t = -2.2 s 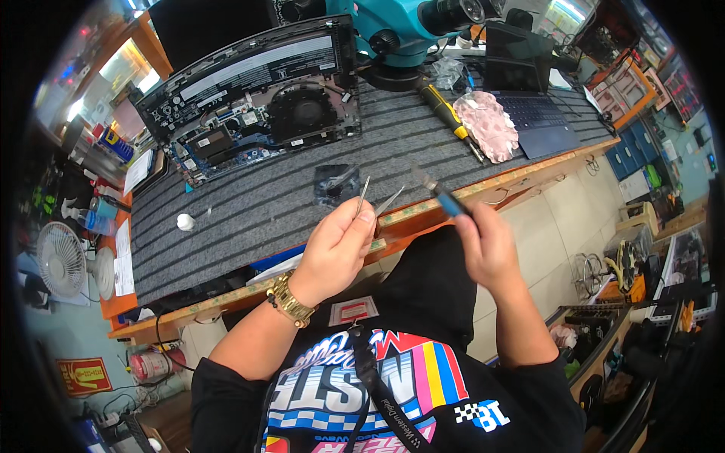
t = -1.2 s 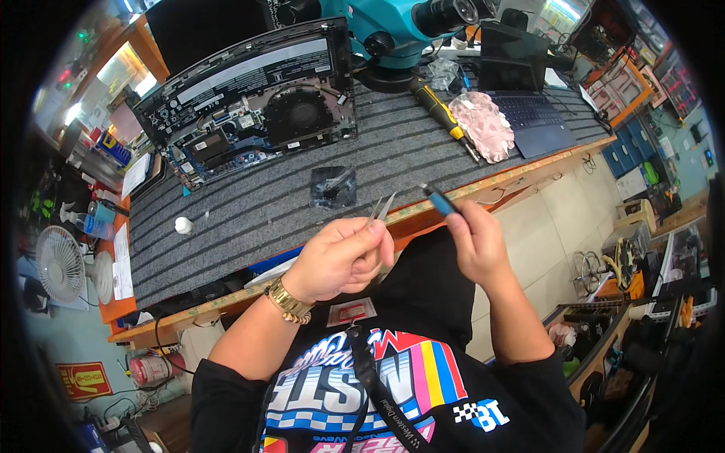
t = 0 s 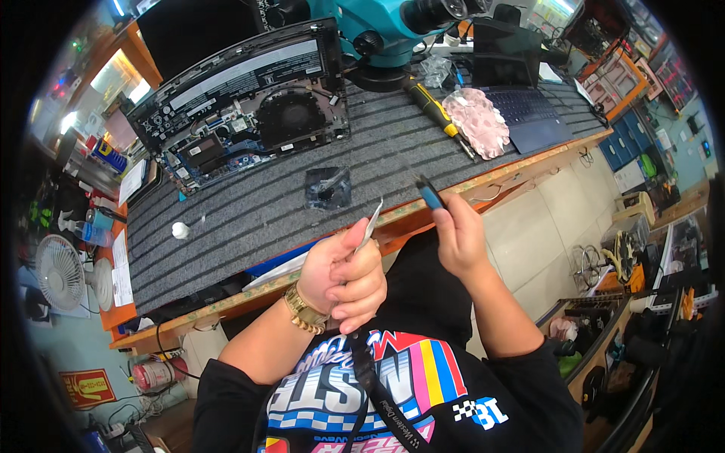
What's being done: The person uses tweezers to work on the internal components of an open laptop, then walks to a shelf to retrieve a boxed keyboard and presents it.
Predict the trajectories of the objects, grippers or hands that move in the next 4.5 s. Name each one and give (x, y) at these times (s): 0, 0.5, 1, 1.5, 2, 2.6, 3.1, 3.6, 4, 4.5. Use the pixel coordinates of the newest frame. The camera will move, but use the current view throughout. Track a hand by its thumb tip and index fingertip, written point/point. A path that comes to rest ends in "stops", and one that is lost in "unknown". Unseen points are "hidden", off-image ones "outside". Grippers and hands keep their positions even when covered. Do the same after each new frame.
blue and black utility knife: (432, 198) (450, 150) (442, 150) stops
long silver tweezers: (368, 230) (382, 227) (385, 221) (377, 223) (383, 237) (292, 180) (426, 151) (478, 150) (470, 151) (378, 204)
dark gray pointed tweezers: hidden hidden hidden hidden hidden (277, 149) (396, 118) (357, 131) (329, 142) (298, 155)
left hand: (358, 216)/(330, 272) (374, 224)/(355, 275) (385, 232)/(365, 256) (377, 233)/(353, 255) (380, 250)/(379, 265) (289, 161)/(307, 183) (382, 135)/(392, 153) (405, 171)/(401, 170) (387, 150)/(386, 142) (292, 158)/(292, 157)
right hand: (430, 217)/(431, 208) (454, 165)/(464, 155) (408, 214)/(409, 208) (422, 210)/(417, 199) (391, 229)/(367, 222) (383, 145)/(402, 153) (420, 151)/(409, 116) (470, 147)/(473, 137) (462, 150)/(467, 138) (376, 208)/(369, 196)

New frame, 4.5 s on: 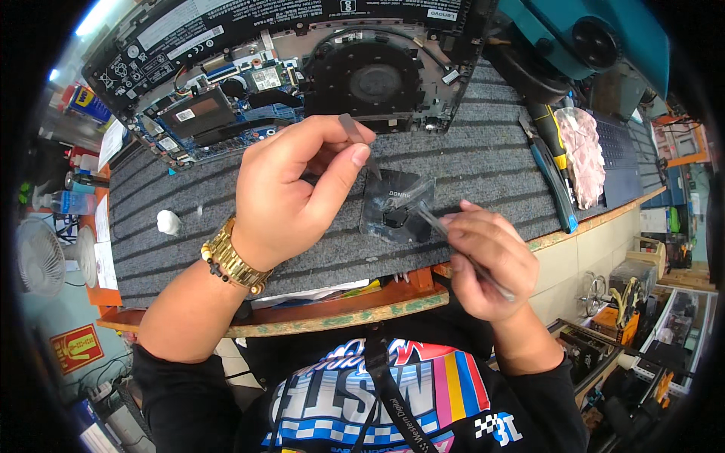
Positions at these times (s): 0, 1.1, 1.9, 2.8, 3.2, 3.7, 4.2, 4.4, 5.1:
long silver tweezers: (464, 251) (449, 260) (506, 169) (496, 139) (497, 137) (498, 138) (501, 149) (499, 155) (487, 164)
left hand: (353, 151)/(351, 148) (367, 155)/(364, 150) (364, 154)/(359, 149) (362, 147)/(362, 134) (364, 148)/(364, 133) stops
right hand: (458, 251)/(458, 239) (449, 259)/(446, 254) (502, 178)/(506, 157) (494, 145)/(495, 126) (498, 143)/(496, 127) (497, 143)/(495, 128) (499, 154)/(499, 137) (493, 156)/(494, 138) (475, 157)/(472, 151)

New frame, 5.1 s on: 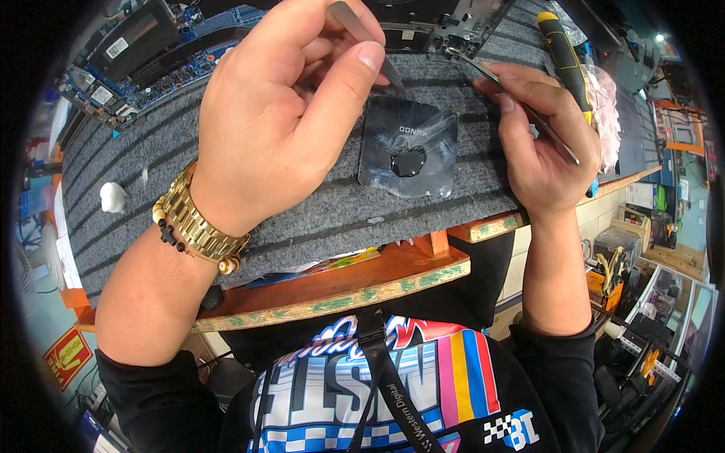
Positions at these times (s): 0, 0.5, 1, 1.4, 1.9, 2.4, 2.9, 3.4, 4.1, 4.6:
long silver tweezers: (521, 104) (516, 107) (513, 109) (512, 110) (516, 111) (515, 112) (506, 123) (508, 123) (515, 118) (516, 118)
right hand: (505, 95)/(505, 86) (500, 99)/(497, 87) (497, 103)/(494, 90) (497, 102)/(494, 90) (498, 101)/(497, 88) (498, 103)/(498, 89) (492, 111)/(491, 99) (495, 110)/(495, 98) (498, 104)/(500, 93) (499, 103)/(501, 92)

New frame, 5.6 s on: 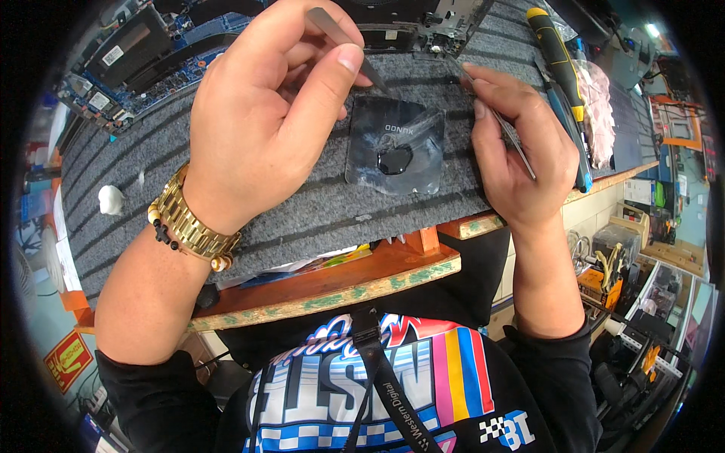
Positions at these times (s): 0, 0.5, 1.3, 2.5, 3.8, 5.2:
long silver tweezers: (497, 117) (496, 117) (496, 119) (501, 115) (515, 120) (453, 217)
left hand: (348, 55)/(351, 40) (352, 56)/(356, 40) (350, 57)/(352, 43) (347, 58)/(354, 42) (350, 57)/(351, 42) (354, 61)/(358, 54)
right hand: (479, 103)/(482, 90) (480, 104)/(479, 89) (485, 108)/(482, 93) (481, 102)/(481, 87) (494, 111)/(498, 97) (468, 216)/(452, 211)

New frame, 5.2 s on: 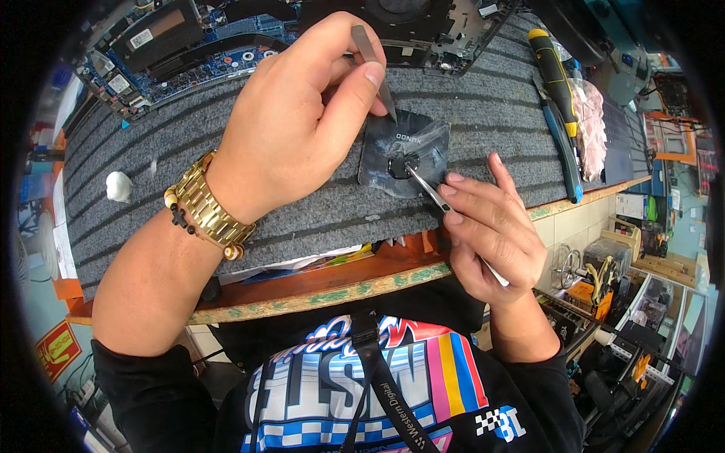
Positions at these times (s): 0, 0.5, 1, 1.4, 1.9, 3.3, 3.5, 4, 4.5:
long silver tweezers: (453, 221) (497, 194) (512, 163) (524, 101) (519, 94) (521, 103) (516, 112) (515, 110) (515, 103)
right hand: (467, 221)/(454, 215) (492, 210)/(497, 186) (520, 177)/(528, 154) (523, 110)/(526, 91) (516, 99)/(519, 83) (517, 107)/(520, 90) (507, 112)/(511, 97) (507, 109)/(510, 95) (511, 108)/(512, 91)

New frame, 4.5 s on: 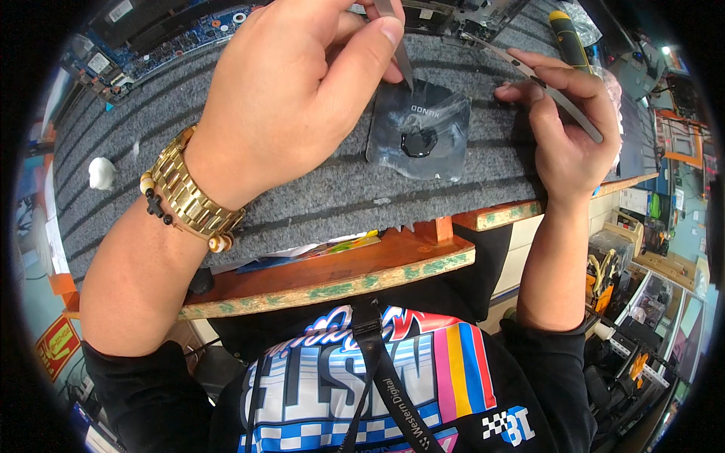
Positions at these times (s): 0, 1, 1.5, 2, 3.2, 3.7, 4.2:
long silver tweezers: (540, 84) (566, 106) (540, 93) (540, 92) (531, 112) (542, 112) (535, 161)
right hand: (536, 89)/(539, 70) (549, 96)/(553, 78) (529, 89)/(529, 72) (529, 88)/(529, 72) (505, 84)/(504, 69) (512, 88)/(513, 72) (522, 158)/(529, 139)

